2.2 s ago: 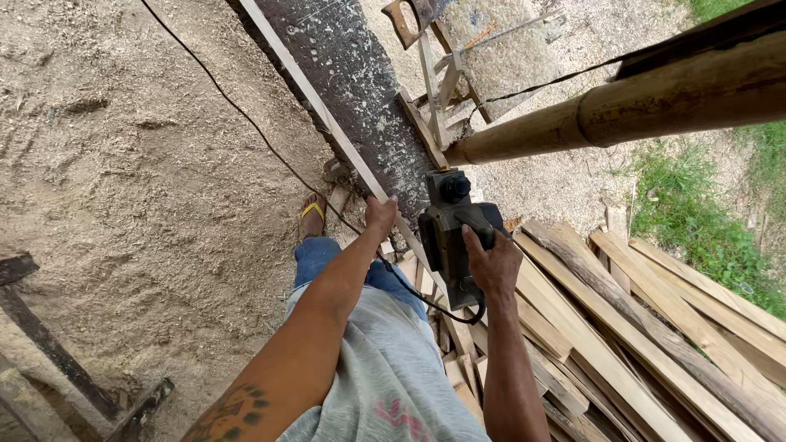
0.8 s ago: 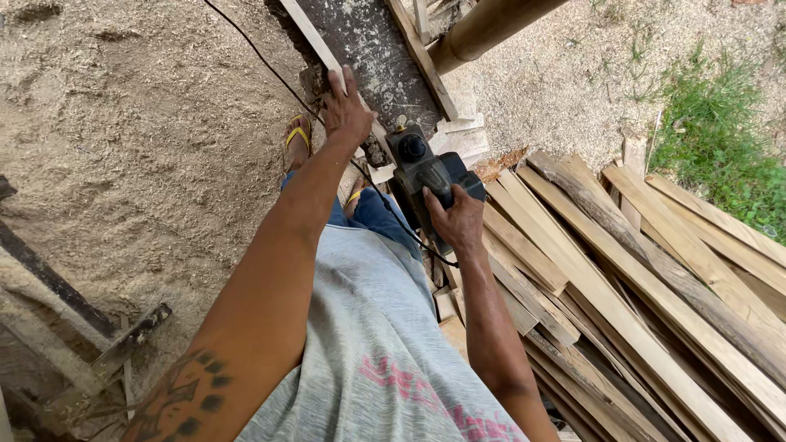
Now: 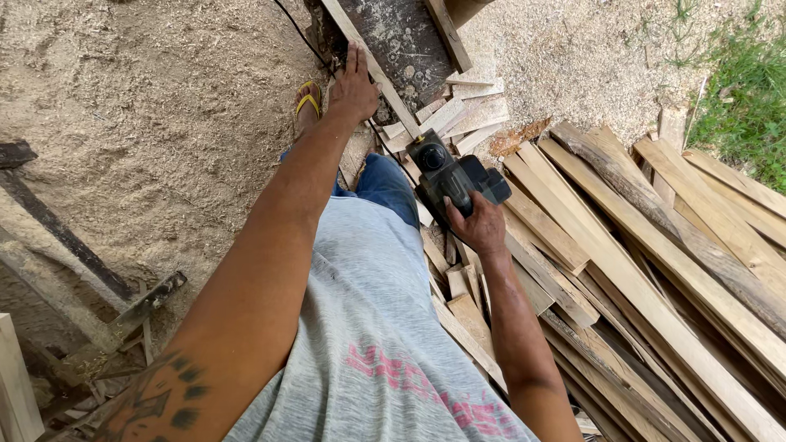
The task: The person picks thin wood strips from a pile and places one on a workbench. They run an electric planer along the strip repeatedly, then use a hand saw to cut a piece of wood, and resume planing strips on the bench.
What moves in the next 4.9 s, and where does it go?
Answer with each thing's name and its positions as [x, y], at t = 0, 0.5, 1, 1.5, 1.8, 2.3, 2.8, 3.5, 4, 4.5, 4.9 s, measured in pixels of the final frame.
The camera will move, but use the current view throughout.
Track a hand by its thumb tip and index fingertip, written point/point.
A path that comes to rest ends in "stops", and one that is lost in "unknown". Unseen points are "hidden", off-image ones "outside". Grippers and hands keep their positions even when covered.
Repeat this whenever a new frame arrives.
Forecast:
dark electric hand planer: [452, 183] [428, 152] [406, 115] [383, 76] [368, 54] [338, 6] outside outside outside outside outside
long thin pale wood strip: [351, 37] outside stops
left hand: [382, 83]/[359, 44] [381, 72]/[360, 45] [356, 48]/[338, 31] [341, 52]/[321, 36] [339, 42]/[316, 28] outside/[301, 5] outside outside outside outside outside
right hand: [447, 202]/[464, 199] [421, 165]/[440, 169] [399, 129]/[419, 136] [373, 88]/[398, 96] [357, 61]/[383, 69] [324, 8]/[351, 18] outside outside outside outside outside

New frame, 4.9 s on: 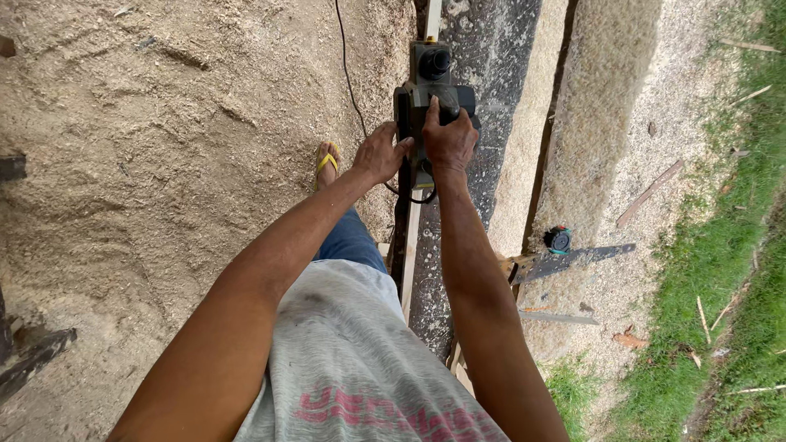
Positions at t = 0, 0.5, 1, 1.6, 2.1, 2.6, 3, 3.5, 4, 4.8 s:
dark electric hand planer: [434, 107] [441, 27] outside outside outside outside outside outside outside [422, 116]
left hand: [422, 131]/[397, 113] [427, 58]/[401, 45] outside outside outside outside outside outside outside [407, 37]/[392, 34]
right hand: [432, 88]/[443, 104] [440, 6]/[453, 32] outside outside outside outside outside outside outside [449, 110]/[418, 141]

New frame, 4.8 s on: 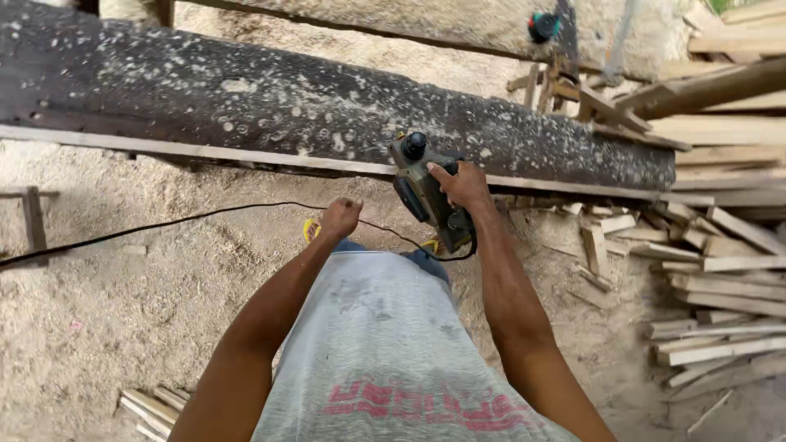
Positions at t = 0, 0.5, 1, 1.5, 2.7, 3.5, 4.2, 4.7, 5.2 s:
dark electric hand planer: [430, 188] [596, 253] [667, 247] [687, 202] [712, 189] [709, 196] [715, 221] [682, 216] [642, 210]
long thin pale wood strip: [295, 161] [295, 161] [572, 192] [569, 189] [598, 210] [584, 207] [599, 210] [579, 207] [411, 248]
left hand: [370, 195]/[361, 201] [548, 213]/[542, 223] [594, 181]/[592, 206] [602, 177]/[587, 198] [604, 195]/[588, 207] [596, 195]/[570, 209] [599, 199]/[599, 209] [590, 199]/[562, 204] [566, 213]/[563, 215]
right hand: [429, 167]/[447, 190] [600, 232]/[599, 247] [674, 227]/[671, 242] [689, 199]/[696, 197] [717, 181]/[722, 183] [712, 200]/[717, 195] [727, 233]/[731, 223] [689, 231]/[698, 223] [650, 223]/[657, 214]

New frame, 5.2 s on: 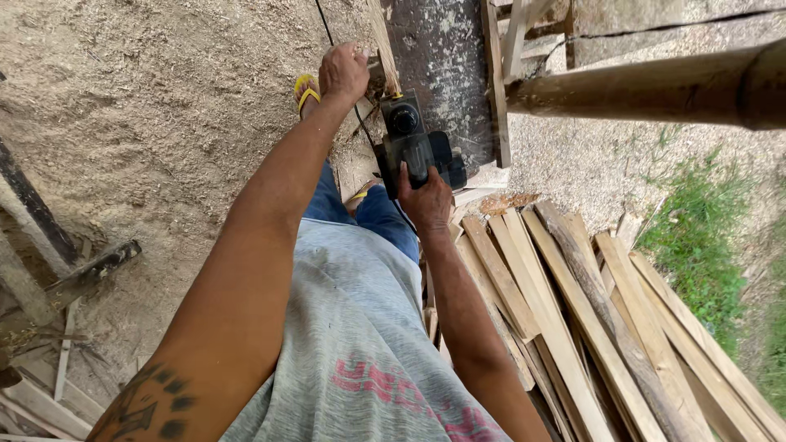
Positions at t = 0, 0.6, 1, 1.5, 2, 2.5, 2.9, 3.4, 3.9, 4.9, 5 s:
dark electric hand planer: [415, 149] [391, 34] outside outside outside outside outside outside hidden hidden hidden
left hand: [368, 44]/[364, 48] outside outside outside outside outside outside outside outside outside outside
right hand: [403, 163]/[420, 176] [379, 44]/[402, 61] outside outside outside outside outside outside unknown

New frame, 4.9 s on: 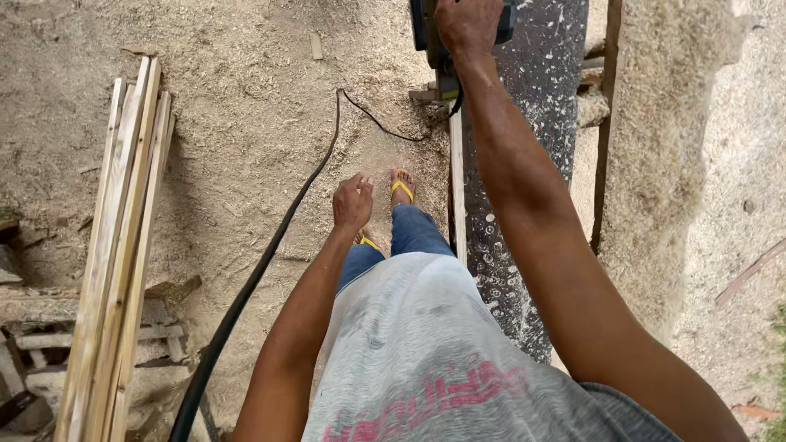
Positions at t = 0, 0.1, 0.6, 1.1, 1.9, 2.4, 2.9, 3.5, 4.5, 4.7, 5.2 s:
dark electric hand planer: [452, 27] [457, 56] [510, 244] [558, 324] [499, 403] outside outside [534, 374] [541, 348] stops
long thin pale wood strip: [458, 196] [458, 196] [458, 196] [458, 196] [430, 243] [442, 280] [460, 308] [475, 325] [475, 358] [476, 362] [451, 386]
left hand: [377, 169]/[365, 162] [376, 177]/[365, 170] [426, 230]/[418, 218] [457, 300]/[443, 293] [483, 371]/[459, 376] [485, 382]/[472, 385] [494, 375]/[471, 376] [422, 351]/[403, 335] [450, 371]/[437, 352] [461, 393]/[450, 374] [445, 435]/[454, 423]
right hand: outside [444, 16]/[469, 23] [539, 233]/[543, 249] [603, 349]/[588, 349] outside/[522, 439] outside outside [567, 413]/[554, 409] [479, 395]/[503, 393] [478, 414]/[491, 408] outside

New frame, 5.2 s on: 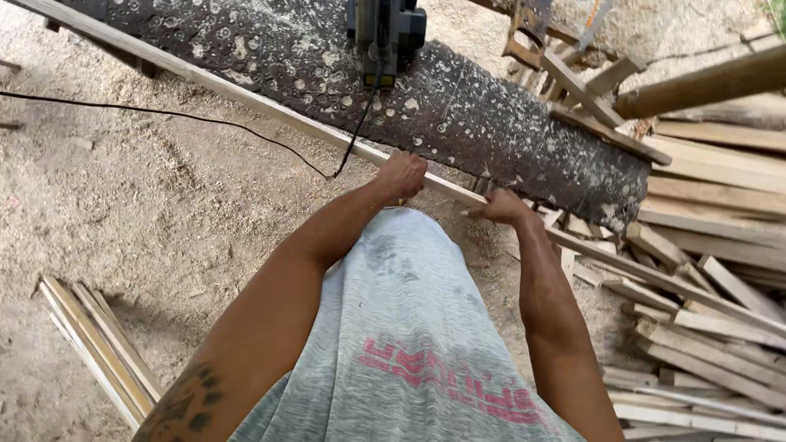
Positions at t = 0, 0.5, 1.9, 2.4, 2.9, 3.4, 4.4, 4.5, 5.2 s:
long thin pale wood strip: [362, 151] [432, 222] outside outside outside [513, 348] [344, 106] [336, 108] [354, 117]
left hand: [420, 186]/[417, 171] [477, 269]/[489, 247] outside outside outside [586, 394]/[579, 387] [388, 116]/[393, 105] [378, 116]/[386, 103] [430, 161]/[435, 126]
right hand: [450, 212]/[469, 205] [539, 293]/[533, 292] outside outside outside outside [473, 144]/[456, 152] [465, 131]/[450, 152] [533, 56]/[550, 15]

